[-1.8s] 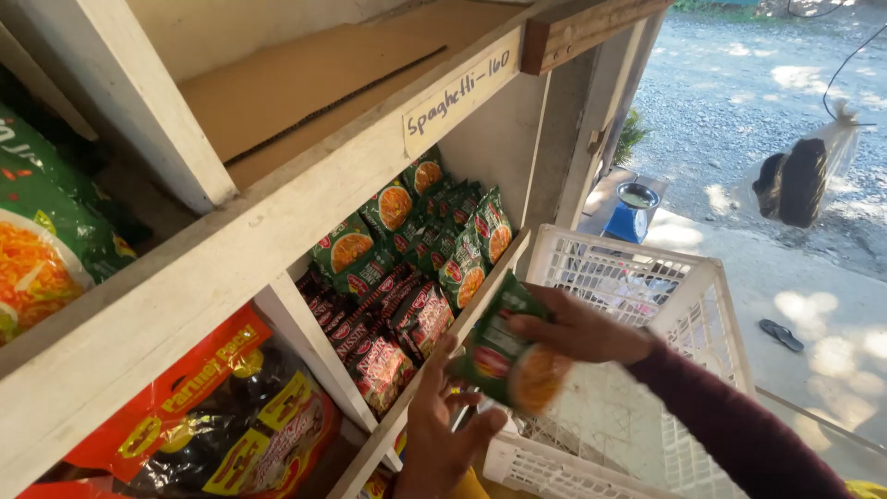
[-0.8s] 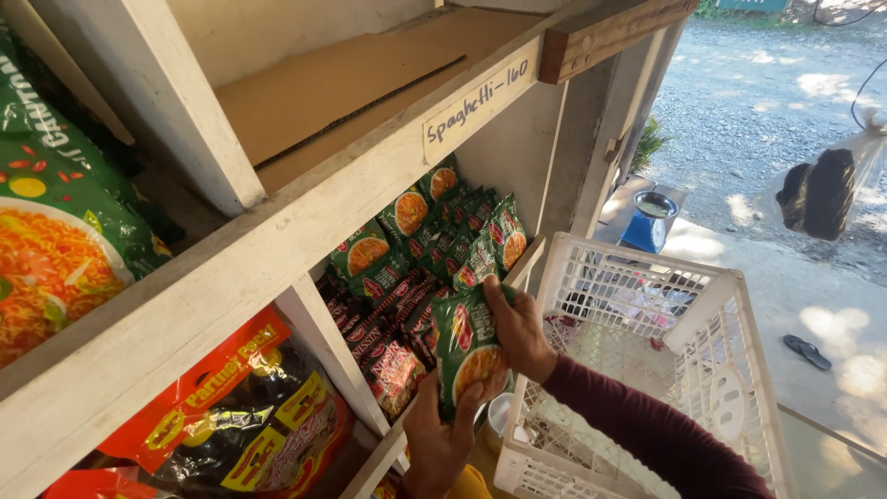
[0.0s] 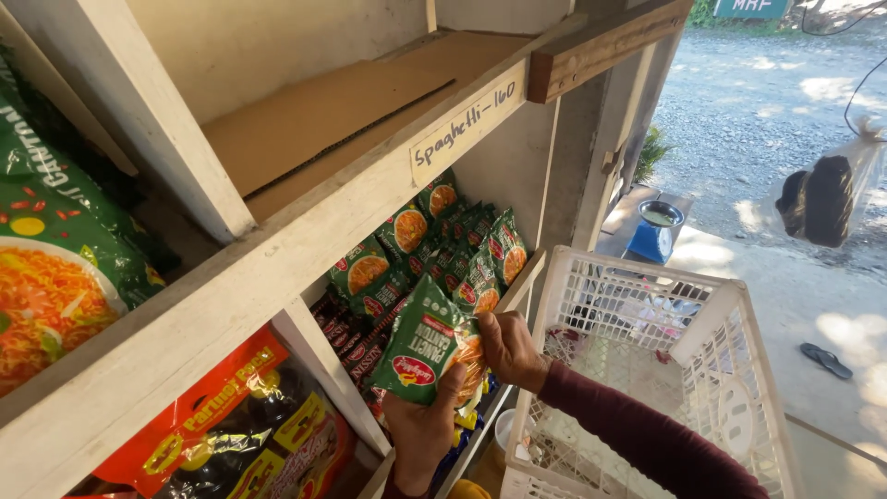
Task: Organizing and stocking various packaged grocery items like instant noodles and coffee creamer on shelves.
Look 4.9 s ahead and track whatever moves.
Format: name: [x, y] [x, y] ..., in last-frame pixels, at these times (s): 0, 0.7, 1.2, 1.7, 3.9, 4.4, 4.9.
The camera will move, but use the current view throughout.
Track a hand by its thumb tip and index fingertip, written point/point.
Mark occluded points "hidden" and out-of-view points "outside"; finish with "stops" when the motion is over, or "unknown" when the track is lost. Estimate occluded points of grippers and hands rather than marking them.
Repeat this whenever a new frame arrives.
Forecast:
green Pancit Canton noodle packet: [432, 347] [453, 280] [465, 288] [435, 260] hidden hidden hidden
left hand: [458, 368]/[446, 349] [456, 330]/[453, 321] [448, 335]/[443, 342] [412, 356]/[417, 357] unknown
right hand: [487, 330]/[476, 313] [482, 308]/[466, 293] [489, 306]/[474, 284] [457, 273]/[445, 249] [408, 202]/[397, 195] [427, 200]/[401, 197] [378, 265]/[376, 236]

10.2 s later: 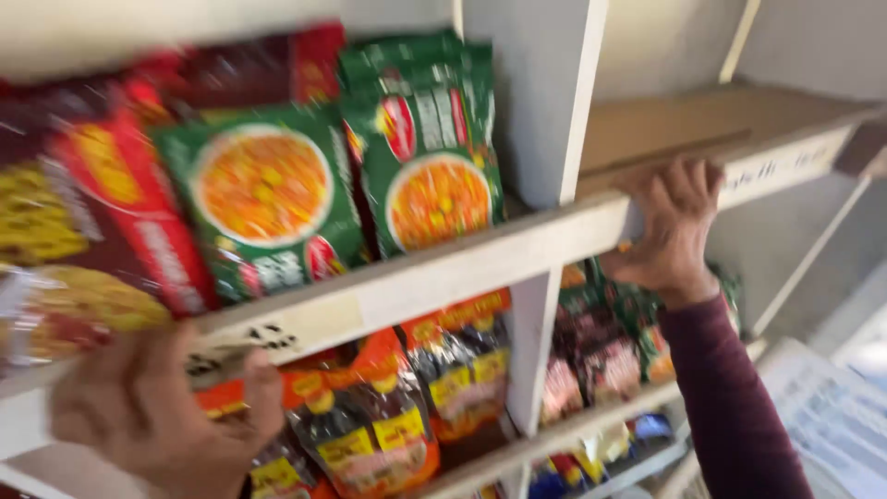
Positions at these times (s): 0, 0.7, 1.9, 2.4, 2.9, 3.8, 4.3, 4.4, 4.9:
white plastic crate: [825, 423] [825, 423] [825, 423] [825, 423] [825, 423] [825, 423] outside outside outside
left hand: [236, 343]/[161, 330] [85, 309]/outside unknown
right hand: [606, 231]/[619, 180] [601, 184]/[607, 154] [630, 332]/[636, 323] [625, 340]/[628, 337] [625, 344]/[632, 347] [848, 367]/[858, 359] outside outside outside

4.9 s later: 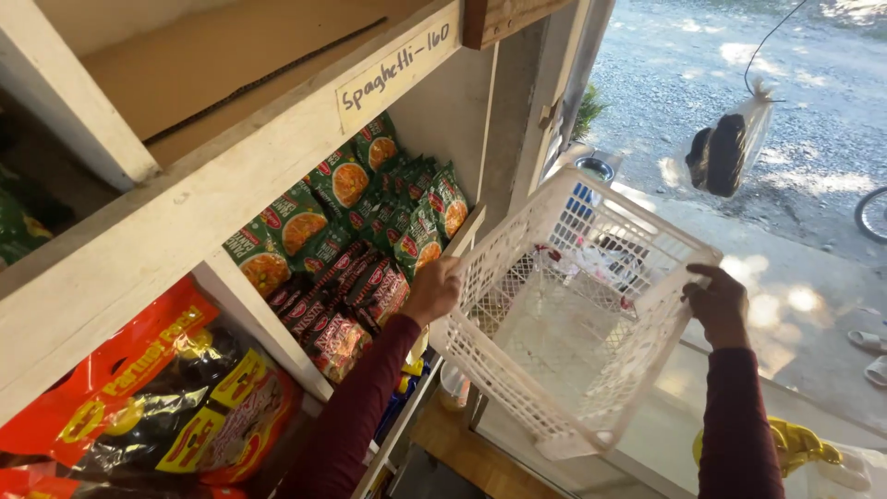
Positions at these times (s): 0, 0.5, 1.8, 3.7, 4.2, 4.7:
white plastic crate: [571, 312] [586, 313] [578, 261] [586, 278] stops
left hand: [453, 275]/[457, 260] [484, 246]/[489, 234] [433, 312]/[428, 287] unknown
right hand: [686, 286]/[693, 265] [658, 393]/[662, 357] [536, 307]/[559, 298] [329, 428]/[344, 393] unknown

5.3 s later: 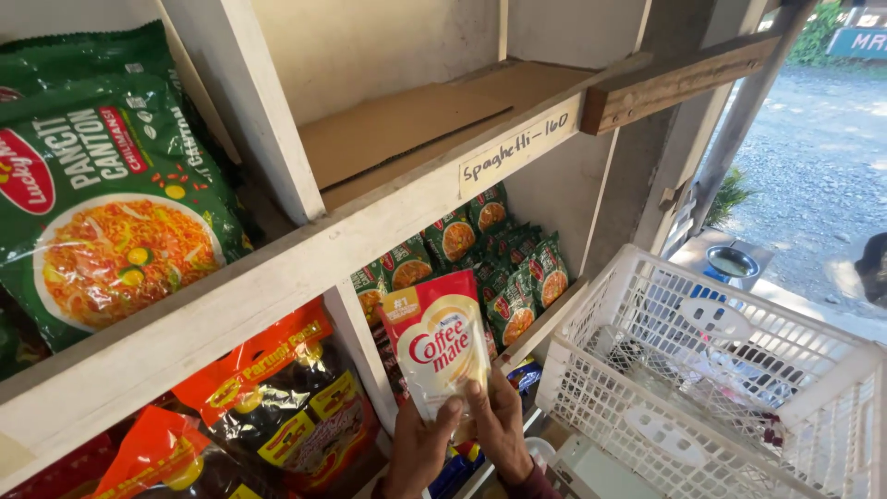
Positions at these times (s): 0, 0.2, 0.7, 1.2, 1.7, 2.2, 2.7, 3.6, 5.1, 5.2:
red and white Coffee mate pouch: [438, 344] [448, 350] [469, 369] [486, 348] [497, 304] [544, 194] outside [552, 3] outside outside
left hand: [455, 403]/[456, 381] [455, 377]/[459, 364] [452, 344]/[459, 341] [467, 336]/[465, 315] [492, 339]/[486, 311] [505, 255]/[483, 217] [438, 154]/[400, 139] [446, 164]/[405, 156] stops
right hand: [469, 389]/[461, 370] [480, 389]/[485, 356] [490, 403]/[485, 368] [519, 342]/[500, 341] [488, 385]/[494, 334] [519, 278]/[527, 230] [530, 53]/[536, 13] [567, 63]/[573, 25] [522, 59]/outside [520, 59]/outside

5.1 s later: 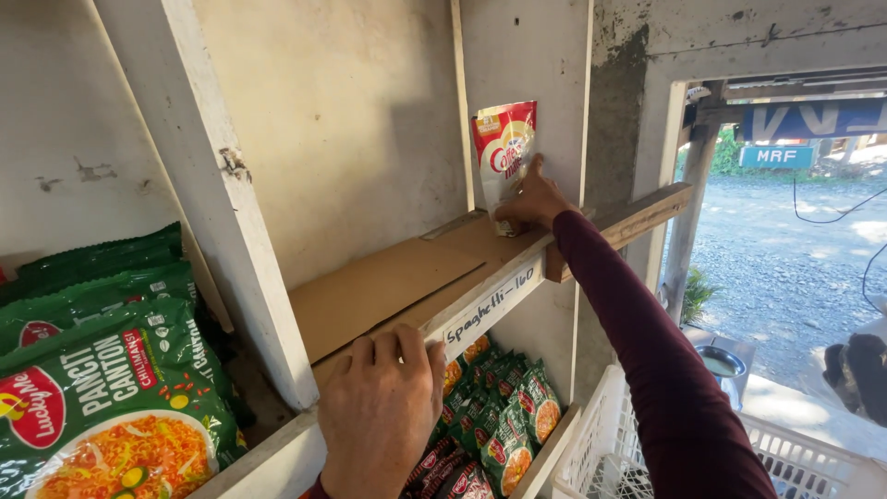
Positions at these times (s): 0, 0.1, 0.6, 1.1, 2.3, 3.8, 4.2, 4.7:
red and white Coffee mate pouch: [506, 164] [503, 164] [503, 168] [532, 166] [527, 233] stops
left hand: [440, 344]/[401, 341] [439, 344]/[400, 339] [433, 346]/[396, 337] [429, 346]/[390, 339] [432, 342]/[392, 327] outside outside outside
right hand: [495, 215]/[547, 149] [493, 215]/[542, 153] [496, 215]/[524, 187] [531, 205]/[559, 190] [590, 203]/[601, 196] outside outside outside

